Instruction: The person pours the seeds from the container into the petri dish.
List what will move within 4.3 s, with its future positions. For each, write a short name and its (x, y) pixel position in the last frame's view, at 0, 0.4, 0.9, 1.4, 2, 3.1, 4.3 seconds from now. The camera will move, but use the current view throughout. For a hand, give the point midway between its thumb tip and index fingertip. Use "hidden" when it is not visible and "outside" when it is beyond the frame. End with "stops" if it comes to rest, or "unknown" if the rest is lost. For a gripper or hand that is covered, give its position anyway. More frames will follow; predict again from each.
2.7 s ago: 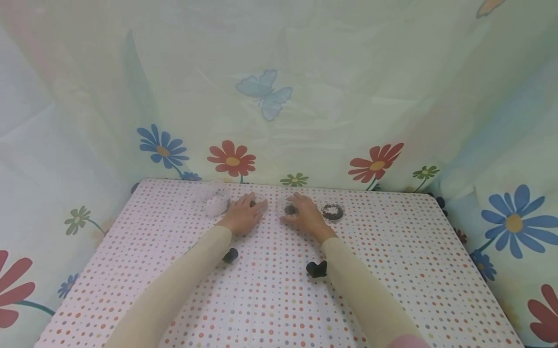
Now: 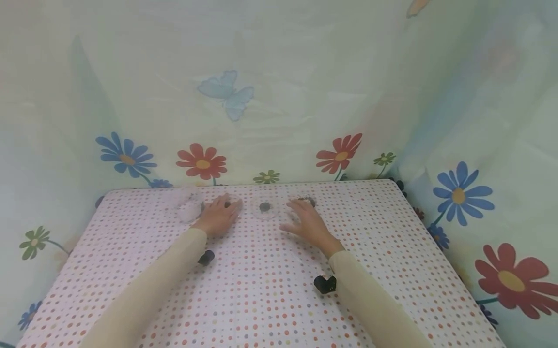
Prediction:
clear plastic petri dish lid: (290, 217) (295, 221) (301, 227) (304, 232) (306, 240) (305, 238) (304, 215)
right hand: (297, 215) (301, 220) (306, 226) (310, 233) (309, 243) (310, 239) (309, 217)

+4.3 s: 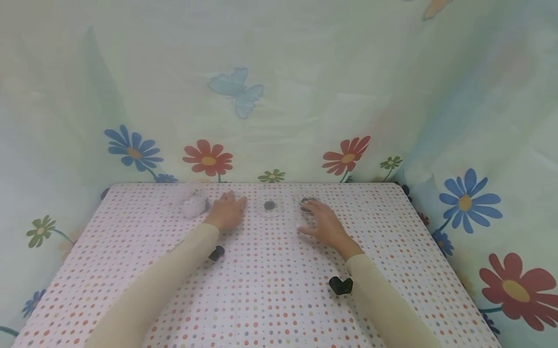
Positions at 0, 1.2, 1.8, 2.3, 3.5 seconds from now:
clear plastic petri dish lid: (308, 216) (307, 205) (305, 203) stops
right hand: (313, 217) (313, 205) (312, 202) stops

